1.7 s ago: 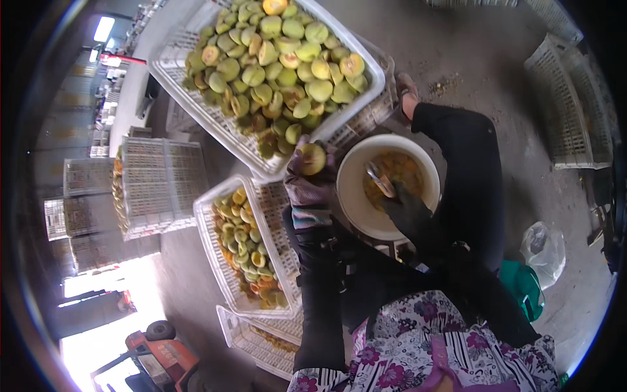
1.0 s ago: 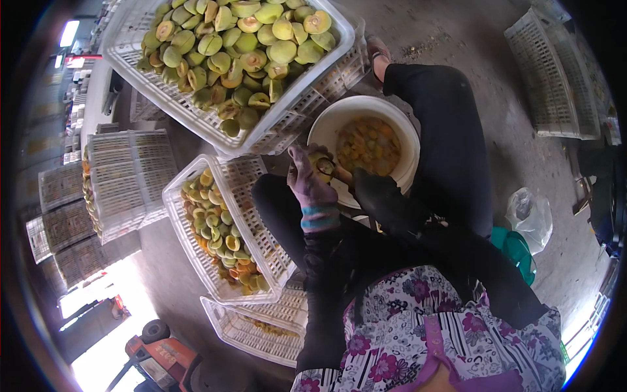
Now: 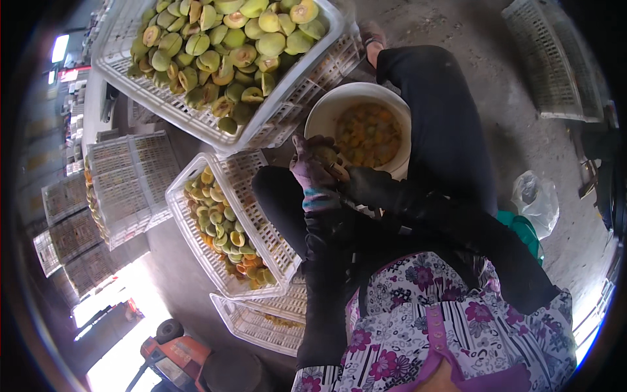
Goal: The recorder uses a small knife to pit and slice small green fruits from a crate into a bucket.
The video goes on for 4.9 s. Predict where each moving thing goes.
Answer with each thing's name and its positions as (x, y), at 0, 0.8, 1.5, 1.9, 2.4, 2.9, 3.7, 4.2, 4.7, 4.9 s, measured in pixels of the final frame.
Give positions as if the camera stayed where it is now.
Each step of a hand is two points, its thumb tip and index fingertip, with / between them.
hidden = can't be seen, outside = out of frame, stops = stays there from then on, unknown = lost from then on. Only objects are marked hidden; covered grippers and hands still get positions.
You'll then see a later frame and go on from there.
wooden-handled pitting knife: (338, 171) (358, 160) (356, 144) (352, 150) (344, 157) (348, 159) (345, 165) stops
green fruit half: hidden hidden (270, 135) (332, 154) (319, 160) (325, 159) (321, 164) (330, 166) (332, 162) (333, 162)
left hand: (296, 136)/(325, 140) (209, 167)/(199, 161) (253, 133)/(264, 120) (323, 144)/(334, 145) (295, 147)/(327, 142) (306, 151)/(325, 143) (300, 151)/(323, 147) (307, 147)/(332, 147) (316, 144)/(324, 137) (314, 145)/(324, 137)
right hand: (344, 191)/(342, 187) (369, 166)/(372, 164) (379, 156)/(380, 144) (365, 162)/(371, 146) (362, 166)/(364, 149) (361, 170)/(361, 154) (360, 176)/(361, 166) stops

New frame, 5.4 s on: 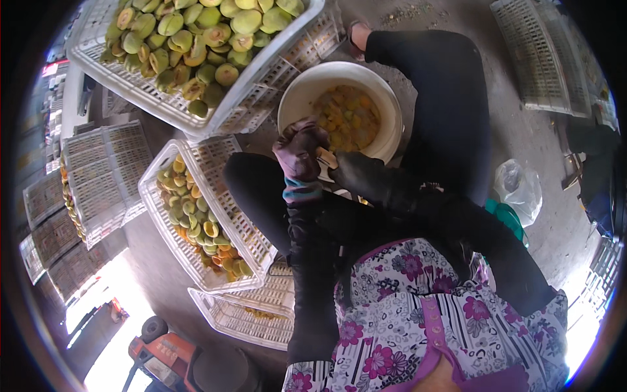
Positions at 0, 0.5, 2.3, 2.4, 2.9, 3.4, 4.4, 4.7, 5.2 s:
wooden-handled pitting knife: (326, 158) (315, 170) (333, 136) (332, 133) (321, 150) (322, 145) (323, 157) (319, 154) (314, 153)
green fruit half: (198, 108) (198, 108) hidden (246, 95) (297, 134) (300, 142) (308, 144) (303, 144) (298, 140)
left hand: (306, 126)/(311, 123) (275, 128)/(310, 139) (204, 82)/(195, 78) (235, 97)/(239, 90) (267, 127)/(292, 122) (272, 127)/(296, 123) (282, 119)/(311, 130) (271, 123)/(306, 130) (267, 115)/(298, 124)
right hand: (334, 171)/(337, 171) (330, 184)/(330, 194) (342, 154)/(342, 137) (337, 147)/(337, 123) (334, 164)/(335, 147) (333, 160)/(335, 142) (333, 180)/(336, 179) (329, 186)/(326, 184) (324, 181)/(326, 186)

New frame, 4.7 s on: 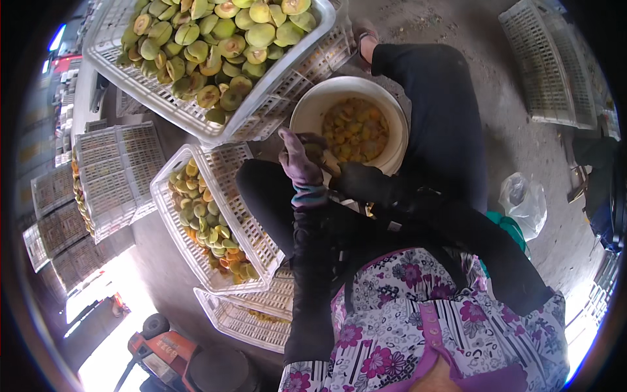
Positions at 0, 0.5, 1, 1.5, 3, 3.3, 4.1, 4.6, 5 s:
wooden-handled pitting knife: (330, 164) (325, 163) (325, 154) (350, 151) (350, 146) (356, 131) (295, 209) (363, 144) (326, 142)
green fruit half: (315, 154) (310, 149) (309, 144) (224, 218) hidden hidden hidden hidden hidden
left hand: (285, 132)/(318, 140) (281, 125)/(311, 134) (282, 134)/(304, 131) (197, 220)/(211, 200) (206, 255)/(207, 202) (214, 260)/(224, 188) (234, 170)/(251, 137) (208, 57)/(199, 55) (274, 79)/(252, 68)
right hand: (338, 194)/(336, 192) (333, 190)/(335, 195) (335, 167)/(339, 164) (355, 161)/(361, 155) (363, 157)/(365, 151) (359, 151)/(364, 138) (303, 216)/(305, 198) (361, 143)/(356, 132) (331, 115)/(331, 99)

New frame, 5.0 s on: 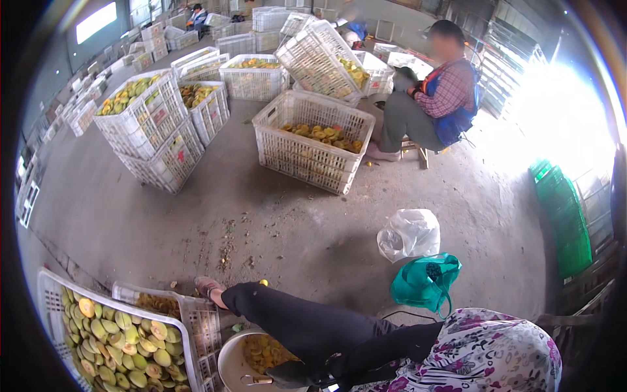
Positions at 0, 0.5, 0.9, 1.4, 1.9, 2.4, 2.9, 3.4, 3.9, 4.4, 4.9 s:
wooden-handled pitting knife: (260, 381) (257, 369) (255, 358) (266, 382) (267, 385) (262, 385) (259, 376) (265, 381) (272, 386) (265, 380) (267, 368)
green fruit half: hidden hidden (259, 380) outside outside (252, 390) (247, 373) (251, 379) (255, 385) (250, 379) hidden
left hand: (195, 381)/(177, 379) (241, 344)/(237, 337) (261, 374)/(252, 367) outside/(241, 381) outside/(243, 379) (247, 380)/(246, 375) (248, 363)/(248, 358) (253, 374)/(257, 370) (232, 382)/(245, 376) (231, 383)/(237, 378) outside
right hand: (243, 366)/(233, 357) (250, 362)/(241, 352) (270, 366)/(260, 358) (278, 383)/(268, 374) (286, 382)/(274, 374) (273, 382)/(269, 379) (274, 379)/(269, 376) (296, 389)/(288, 390) outside (280, 381)/(270, 378) (283, 371)/(277, 362)

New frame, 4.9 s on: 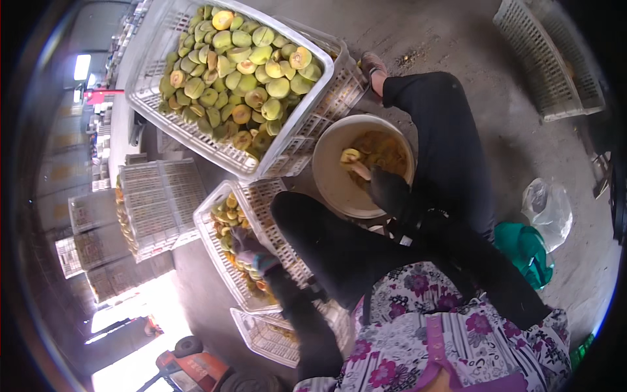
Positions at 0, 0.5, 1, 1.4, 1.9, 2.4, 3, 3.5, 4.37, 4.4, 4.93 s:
wooden-handled pitting knife: (361, 171) (358, 174) (354, 172) (368, 172) (351, 139) (338, 158) (332, 189) (346, 189) (348, 201) (348, 200) (344, 193)
green fruit half: hidden hidden hidden (260, 140) (327, 160) (319, 183) (303, 195) (322, 190) (331, 190) (331, 190) (329, 182)
left hand: (244, 225)/(240, 221) (346, 158)/(347, 156) (340, 174)/(337, 160) (268, 136)/(263, 131) (341, 171)/(318, 144) (313, 186)/(317, 169) (285, 201)/(295, 182) (308, 191)/(317, 173) (306, 173)/(335, 176) (304, 173)/(332, 176) (310, 163)/(330, 167)
right hand: (371, 186)/(374, 174) (369, 185)/(365, 173) (371, 185)/(369, 172) (373, 184)/(376, 177) (349, 155)/(346, 159) (335, 178)/(334, 176) (347, 203)/(339, 182) (365, 200)/(365, 189) (355, 224)/(364, 229) (355, 223)/(363, 231) (352, 212)/(351, 221)

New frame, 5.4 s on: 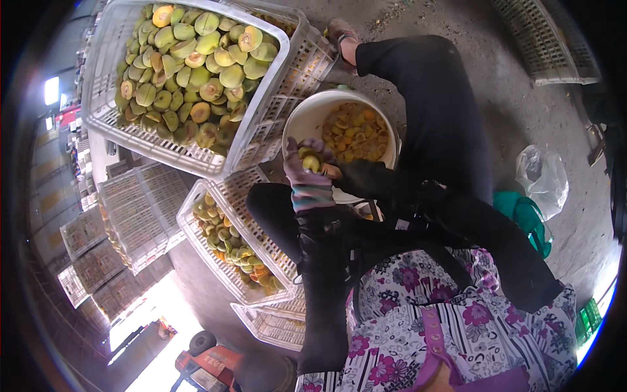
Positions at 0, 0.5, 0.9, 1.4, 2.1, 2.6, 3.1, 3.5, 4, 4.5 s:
wooden-handled pitting knife: (329, 171) (346, 170) (338, 170) (335, 156) (330, 168) (332, 170) (328, 161) (328, 168) stops
green fruit half: hidden hidden hidden (233, 161) (309, 167) (315, 166) (304, 158) (307, 167) (311, 164) (306, 162)
left hand: (284, 140)/(304, 144) (211, 217)/(211, 220) (228, 109)/(229, 129) (219, 168)/(230, 151) (287, 161)/(301, 149) (300, 147)/(311, 152) (271, 144)/(297, 136) (280, 152)/(300, 145) (282, 146)/(307, 147) (278, 144)/(299, 141)
right hand: (335, 182)/(339, 176) (356, 177)/(357, 167) (349, 180)/(356, 174) (344, 172)/(349, 161) (343, 181)/(348, 171) (346, 186)/(352, 179) (340, 174)/(341, 164) (343, 179)/(344, 170) (341, 185)/(346, 176) (339, 178)/(339, 170)

